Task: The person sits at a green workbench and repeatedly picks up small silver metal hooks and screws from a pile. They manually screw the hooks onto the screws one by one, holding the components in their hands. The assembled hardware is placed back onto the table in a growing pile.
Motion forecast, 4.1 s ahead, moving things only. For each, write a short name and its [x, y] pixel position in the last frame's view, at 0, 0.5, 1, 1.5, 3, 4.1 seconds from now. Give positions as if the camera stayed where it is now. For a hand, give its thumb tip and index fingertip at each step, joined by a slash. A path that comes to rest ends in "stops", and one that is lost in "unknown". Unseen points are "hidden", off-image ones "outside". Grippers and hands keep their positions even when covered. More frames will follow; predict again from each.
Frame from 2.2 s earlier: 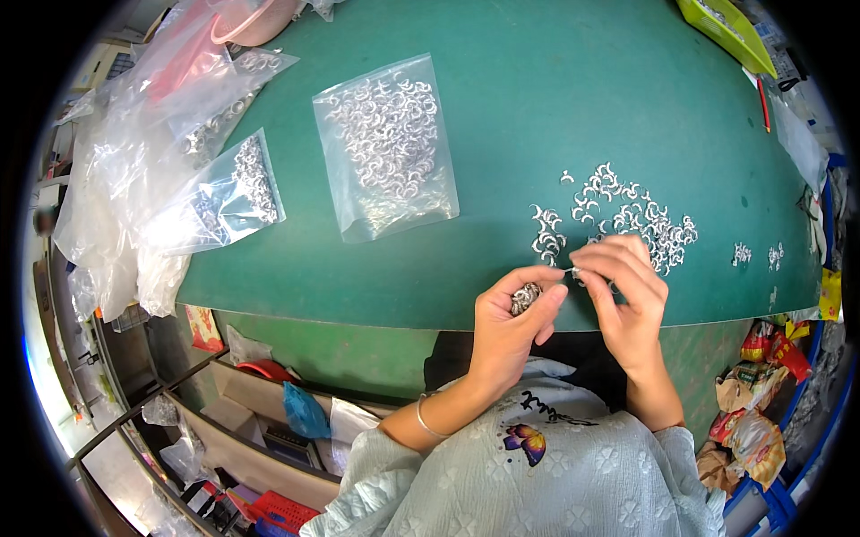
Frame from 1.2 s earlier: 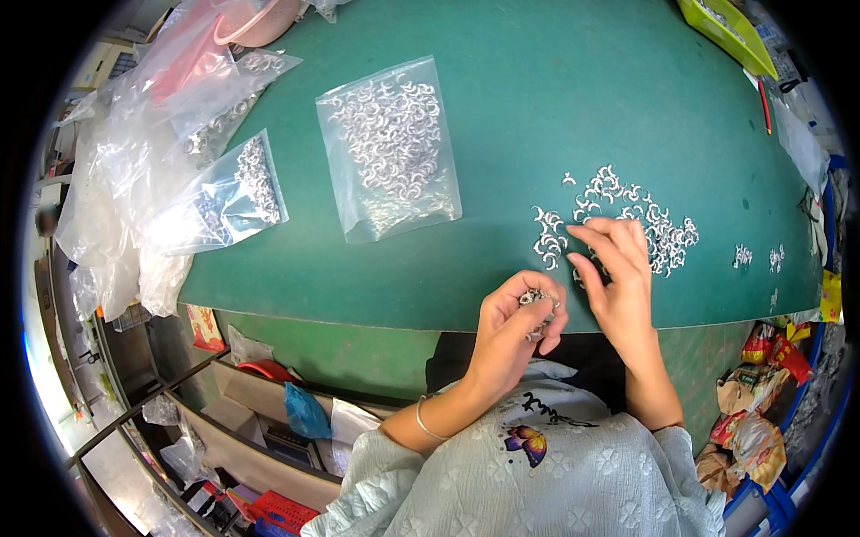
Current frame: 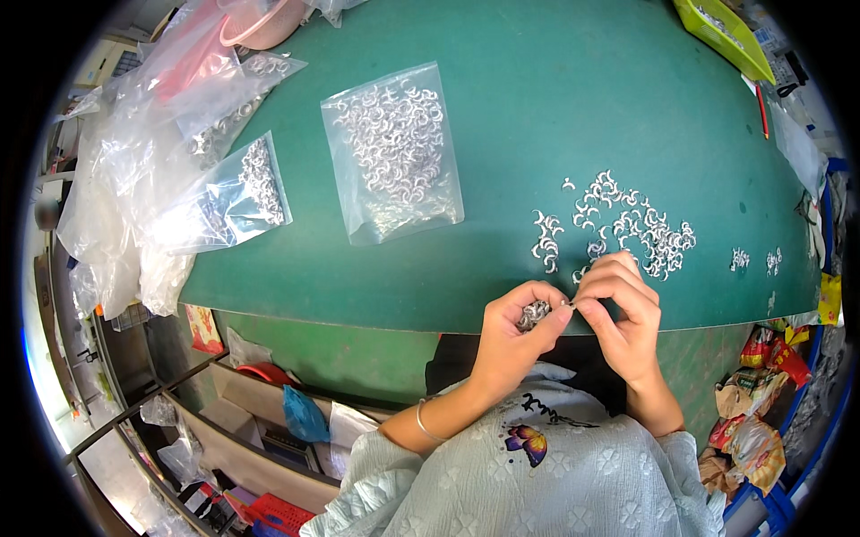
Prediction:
handful of silver metal hooks: [533, 314] [544, 324] [538, 330] [510, 341] [521, 332] [385, 177]
left hand: [563, 312]/[559, 313] [550, 334]/[557, 336] [552, 289]/[544, 321] [518, 299]/[538, 303] [547, 319]/[553, 312] [349, 177]/[364, 150]
right hand: [576, 303]/[584, 297] [568, 268]/[550, 241] [569, 259]/[568, 244] [540, 260]/[544, 249] [563, 325]/[570, 318] [592, 309]/[593, 306]

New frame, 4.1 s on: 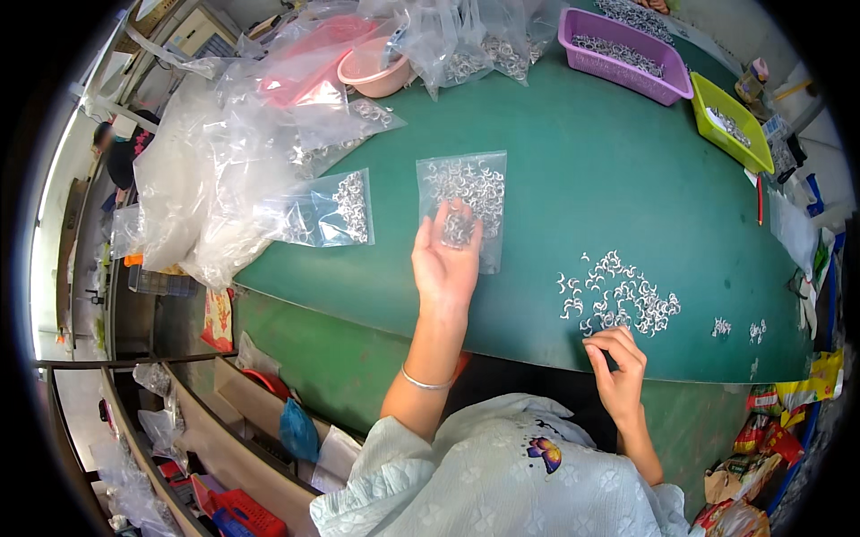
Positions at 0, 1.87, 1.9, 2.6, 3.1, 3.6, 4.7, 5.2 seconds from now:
pile of silver metal hooks: [625, 297] [617, 312] stops
left hand: [433, 221]/[443, 205] [609, 281]/[626, 263] [609, 287]/[627, 271] unknown
right hand: [591, 346]/[592, 344] [621, 327]/[626, 292] [620, 333]/[625, 298] [647, 345]/[656, 329] [642, 363]/[652, 351] [636, 357]/[651, 340] [628, 367]/[633, 362] [625, 376]/[632, 370]

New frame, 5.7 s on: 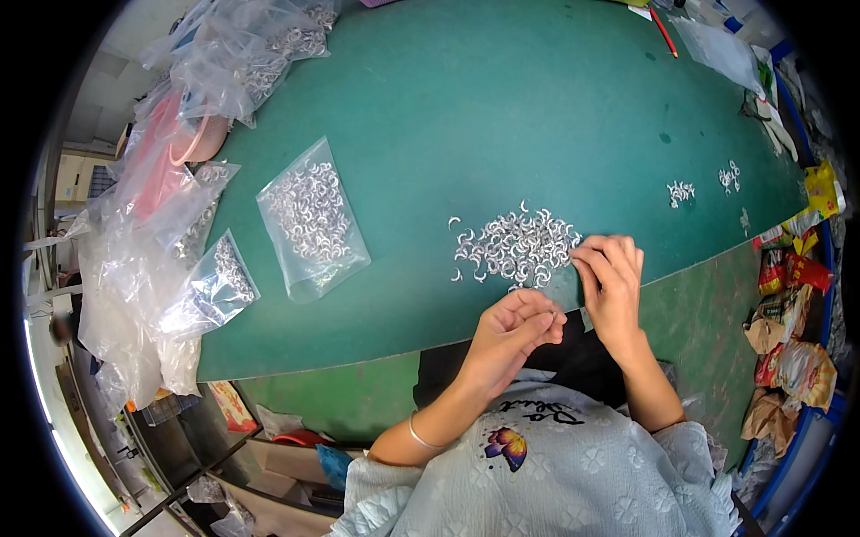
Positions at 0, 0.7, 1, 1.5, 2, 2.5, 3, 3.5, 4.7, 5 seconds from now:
left hand: [545, 314]/[549, 309] [560, 313]/[560, 299] [550, 307]/[555, 310] [545, 303]/[554, 295] [547, 295]/[554, 282] [562, 309]/[563, 300] [558, 312]/[560, 308] [550, 310]/[552, 293] [537, 302]/[546, 299] [549, 312]/[550, 299]
right hand: [584, 262]/[581, 252] [571, 310]/[572, 300] [587, 283]/[588, 277] [584, 262]/[593, 256] [585, 269]/[588, 253] [568, 304]/[570, 286] [581, 283]/[588, 263] [575, 279]/[580, 262] [571, 276]/[573, 268] [574, 284]/[575, 273]

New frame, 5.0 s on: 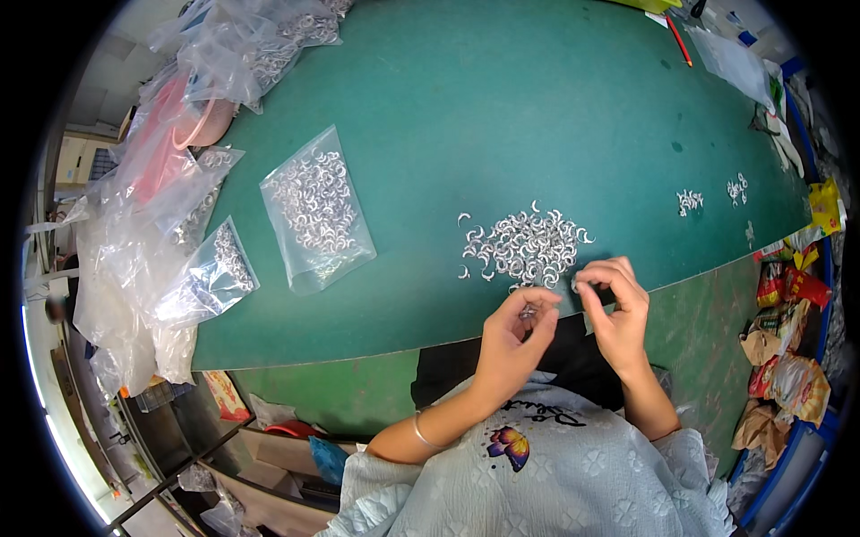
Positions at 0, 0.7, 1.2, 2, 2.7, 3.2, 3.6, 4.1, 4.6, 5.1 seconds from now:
right hand: [582, 287]/[584, 276] [575, 280]/[575, 263] [573, 281]/[577, 267] [588, 279]/[594, 271] [580, 292]/[584, 278] [572, 299]/[571, 288] [577, 254]/[578, 242] [577, 255]/[576, 244] [585, 260]/[574, 248] [570, 300]/[562, 283]

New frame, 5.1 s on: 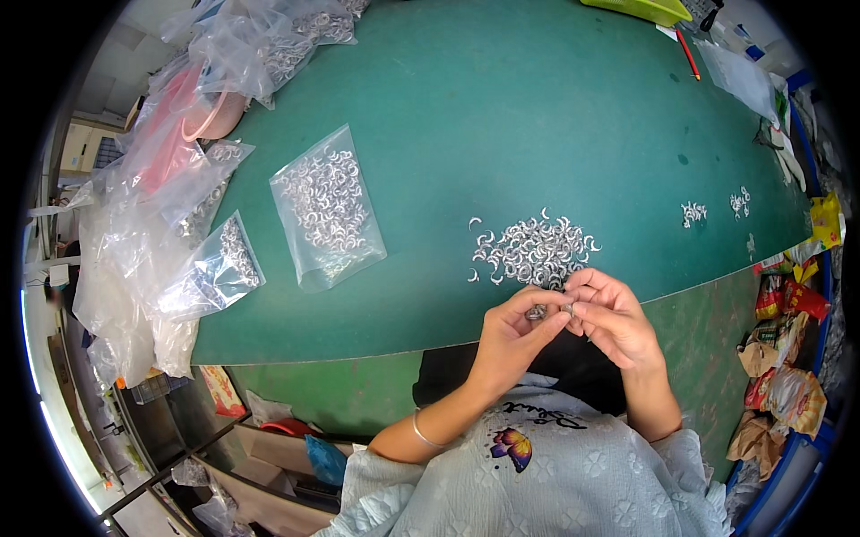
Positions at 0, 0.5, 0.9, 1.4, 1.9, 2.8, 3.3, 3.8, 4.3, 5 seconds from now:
left hand: [565, 313]/[569, 300] [560, 309]/[559, 313] [558, 312]/[554, 314] [546, 295]/[562, 289] [563, 305]/[558, 290] [559, 307]/[569, 300] [565, 310]/[569, 300] [568, 314]/[574, 306] [562, 322]/[565, 305] [553, 309]/[554, 289]
right hand: [576, 306]/[568, 288] [576, 257]/[580, 237] [582, 260]/[587, 253] [587, 260]/[586, 251] [572, 294]/[568, 290] [597, 270]/[602, 258] [580, 307]/[586, 289] [589, 292]/[597, 279] [578, 279]/[583, 269] [669, 247]/[672, 246]

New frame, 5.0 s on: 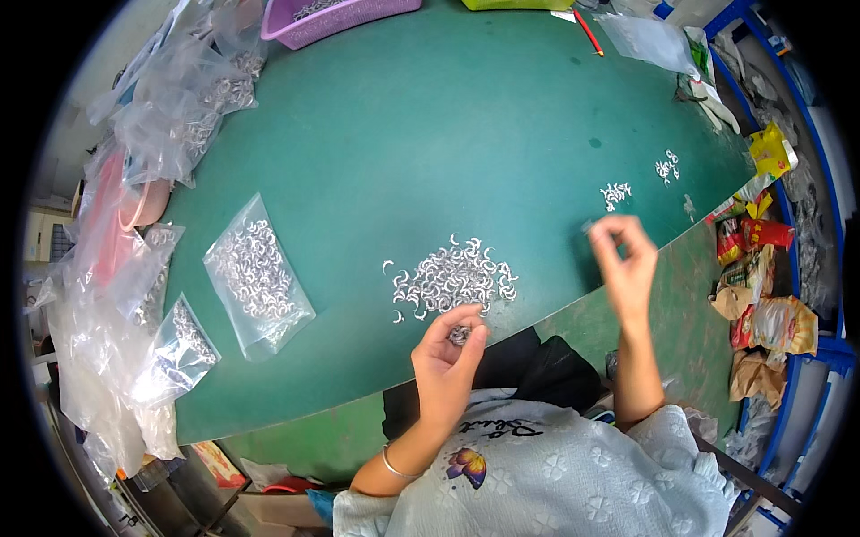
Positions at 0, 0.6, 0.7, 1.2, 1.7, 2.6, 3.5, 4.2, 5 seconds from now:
handful of silver metal hooks: [460, 334] [470, 342] [477, 346] [480, 348] [480, 346] [470, 340] [480, 344] stops
single curved silver hook: hidden hidden hidden [520, 259] [520, 261] [506, 324] hidden hidden hidden
left hand: [484, 331]/[480, 310] [493, 332]/[495, 316] [498, 337]/[503, 319] [505, 340]/[511, 324] [504, 339]/[509, 322] [495, 334]/[498, 321] [478, 322]/[495, 319] [500, 330]/[509, 321] [494, 341]/[500, 335]
right hand: [596, 236]/[599, 235] [591, 232]/[592, 217] [530, 284]/[529, 256] [531, 268]/[531, 258] [526, 273]/[528, 261] [515, 327]/[508, 315] [531, 283]/[529, 267] [519, 325]/[516, 320] [529, 289]/[529, 277]

